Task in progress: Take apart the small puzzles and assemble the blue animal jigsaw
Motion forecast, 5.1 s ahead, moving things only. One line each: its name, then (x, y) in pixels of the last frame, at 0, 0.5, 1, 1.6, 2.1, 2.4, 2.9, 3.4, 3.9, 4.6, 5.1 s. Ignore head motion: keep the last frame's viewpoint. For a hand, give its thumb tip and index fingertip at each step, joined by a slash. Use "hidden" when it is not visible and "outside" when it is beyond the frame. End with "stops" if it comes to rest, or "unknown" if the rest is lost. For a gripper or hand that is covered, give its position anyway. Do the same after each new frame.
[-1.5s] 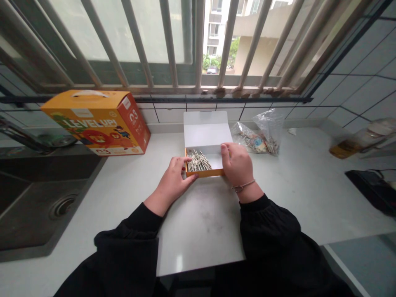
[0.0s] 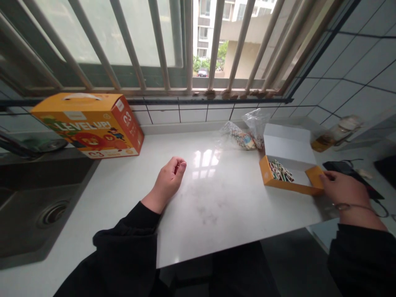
small open orange box: (291, 172) (295, 162) (296, 151) (274, 146) (259, 142) stops
clear bag of pale puzzle pieces: (243, 138) (243, 138) (243, 138) (243, 138) (243, 138) (243, 138) (214, 135) (194, 138) (207, 136) (209, 136) (218, 133)
clear bag for the blue puzzle: (256, 126) (256, 126) (256, 126) (256, 126) (256, 126) (256, 126) (256, 126) (256, 126) (256, 126) (223, 106) (233, 100)
left hand: (185, 163)/(184, 167) (187, 165)/(186, 170) (190, 168)/(188, 175) (191, 169)/(189, 176) (191, 169)/(188, 176) (192, 167)/(190, 175) (189, 167)/(189, 173) (190, 169)/(189, 166) (191, 171)/(190, 168) (217, 153)/(215, 140) (227, 147)/(225, 135)
right hand: (322, 178)/(322, 175) (272, 160)/(279, 158) (275, 147)/(278, 148) (257, 147)/(258, 141) (243, 146)/(247, 139) (212, 153)/(214, 142) (215, 142)/(214, 142) (190, 155)/(192, 146) (217, 133)/(220, 131) (226, 126)/(223, 120) (235, 115)/(229, 112)

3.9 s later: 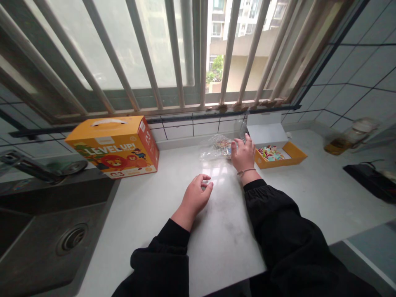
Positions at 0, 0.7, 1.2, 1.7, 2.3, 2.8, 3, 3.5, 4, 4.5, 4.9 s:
clear bag of pale puzzle pieces: (222, 147) (224, 147) (232, 142) (235, 149) stops
clear bag for the blue puzzle: (243, 130) (239, 126) (247, 122) (210, 160) (202, 175) (198, 174) (198, 175) (206, 168) (208, 170) (206, 176) (206, 178)
pile of blue jigsaw pieces: hidden hidden hidden (210, 164) (202, 177) (198, 177) (199, 176) (209, 170) (211, 173) (207, 177) (207, 179)
left hand: (212, 184)/(210, 181) (233, 163)/(229, 150) (242, 156)/(239, 144) (196, 158)/(201, 158) (193, 172)/(198, 164) (185, 167)/(189, 164) (182, 167)/(189, 162) (178, 165)/(182, 168) (184, 175)/(171, 167) (199, 181)/(194, 173) (203, 190)/(196, 169)
right hand: (233, 144)/(234, 141) (240, 135)/(235, 130) (250, 125)/(243, 122) (198, 182)/(194, 184) (204, 168)/(198, 167) (201, 174)/(200, 165) (202, 172)/(200, 165) (213, 163)/(210, 158) (216, 161)/(210, 162) (213, 164)/(214, 171) (211, 166)/(214, 177)

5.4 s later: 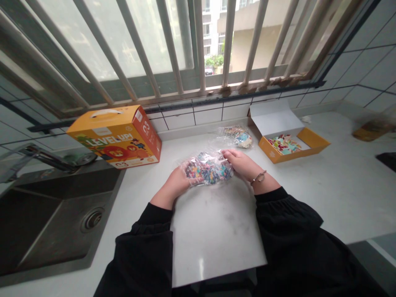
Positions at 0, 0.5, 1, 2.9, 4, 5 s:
clear bag for the blue puzzle: (206, 169) (205, 168) (204, 167) (206, 166) (205, 168) (227, 153)
pile of blue jigsaw pieces: (207, 171) (206, 171) (206, 171) hidden (204, 176) (200, 186)
left hand: (201, 180)/(196, 161) (207, 181)/(200, 157) (203, 169)/(204, 160) unknown
right hand: (221, 151)/(218, 158) (222, 166)/(221, 159) (222, 161)/(223, 154) (217, 157)/(215, 160) (223, 152)/(222, 155) (248, 138)/(246, 141)

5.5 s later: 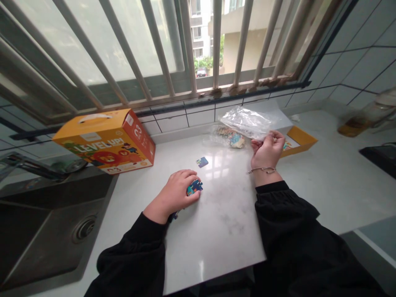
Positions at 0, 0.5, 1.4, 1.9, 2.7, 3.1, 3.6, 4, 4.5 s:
clear bag for the blue puzzle: (249, 121) (256, 120) (255, 131) stops
pile of blue jigsaw pieces: (193, 188) (194, 186) (186, 193) (191, 169) (190, 169) (190, 169) (189, 170) (188, 170) (185, 170)
left hand: (198, 192)/(200, 184) (201, 190)/(201, 178) (193, 202)/(185, 172) (185, 165)/(180, 157) (185, 170)/(180, 159) (190, 173)/(187, 160) (194, 178)/(193, 164) (186, 168)/(181, 158) (194, 172)/(192, 167)
right hand: (270, 132)/(271, 134) (262, 134)/(277, 133) (187, 216)/(178, 178) (203, 170)/(205, 157) (209, 166)/(209, 162) (209, 166)/(208, 163) (205, 170)/(205, 166) (205, 166)/(204, 159) (199, 173)/(198, 163)

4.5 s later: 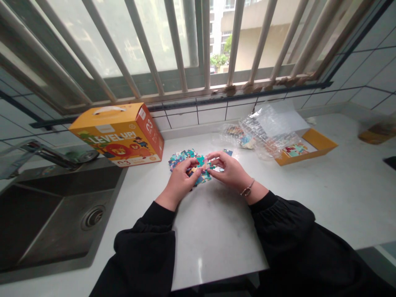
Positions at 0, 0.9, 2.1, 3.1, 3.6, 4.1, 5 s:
teal jigsaw piece: (200, 161) (185, 156) (192, 164) (197, 167) (192, 167) stops
purple jigsaw piece: hidden (223, 159) (213, 168) (206, 170) (206, 168) (212, 164) (203, 165)
left hand: (203, 169)/(201, 164) (189, 161)/(184, 155) (195, 168)/(192, 163) (198, 170)/(199, 166) (200, 168)/(193, 164) (201, 168)/(196, 162) (198, 166)/(194, 163)
right hand: (208, 171)/(208, 161) (220, 159)/(217, 155) (210, 159)/(207, 159) (203, 167)/(208, 166) (205, 164)/(209, 165) (211, 157)/(211, 155) (203, 169)/(207, 164)

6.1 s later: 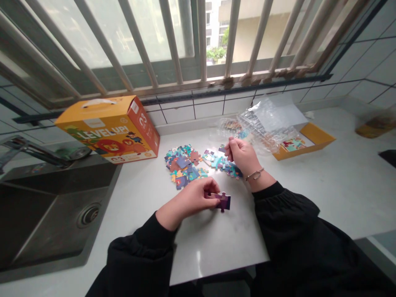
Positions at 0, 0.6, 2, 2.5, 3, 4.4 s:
pile of blue jigsaw pieces: (191, 165) (191, 165) (193, 165) (199, 164) (195, 165) (195, 165)
left hand: (219, 201)/(216, 194) (220, 207)/(218, 203) (182, 165)/(181, 159) (208, 186)/(211, 170) (187, 165)/(174, 155) (187, 163)/(174, 154)
right hand: (229, 137)/(225, 150) (235, 135)/(232, 148) (224, 155)/(222, 149) (196, 170)/(191, 158) (206, 163)/(206, 152) (203, 162)/(206, 149)

